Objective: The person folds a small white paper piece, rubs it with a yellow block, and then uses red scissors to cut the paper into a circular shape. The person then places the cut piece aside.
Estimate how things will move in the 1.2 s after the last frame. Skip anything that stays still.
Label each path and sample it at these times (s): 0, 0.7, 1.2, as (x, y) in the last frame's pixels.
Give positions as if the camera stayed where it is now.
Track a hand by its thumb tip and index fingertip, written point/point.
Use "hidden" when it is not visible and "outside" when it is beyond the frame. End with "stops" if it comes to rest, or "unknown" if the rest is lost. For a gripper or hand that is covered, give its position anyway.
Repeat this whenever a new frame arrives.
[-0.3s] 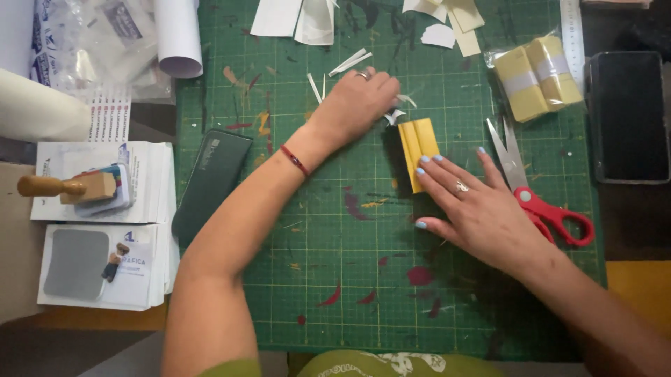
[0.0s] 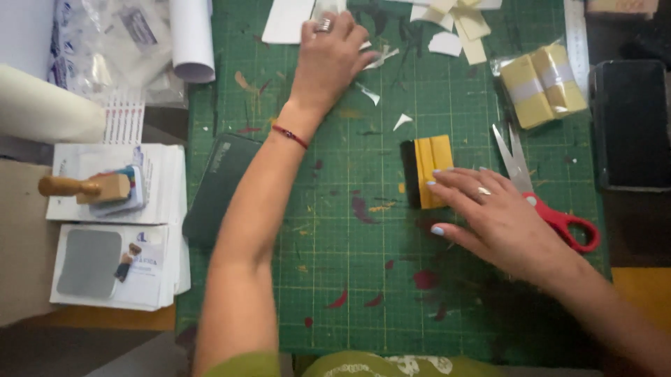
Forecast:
thin white paper trimmings: (375, 57) (346, 68) (360, 52)
curled white backing paper: (329, 7) (319, 21) outside
pile of yellow and white paper scraps: (457, 23) (424, 17) (378, 29)
flat white paper strip: (285, 22) (294, 10) (245, 5)
left hand: (378, 51)/(358, 37) (310, 26)/(305, 17) (356, 42)/(358, 9)
right hand: (438, 228)/(429, 185) (415, 45)/(438, 8) (409, 19)/(394, 13)

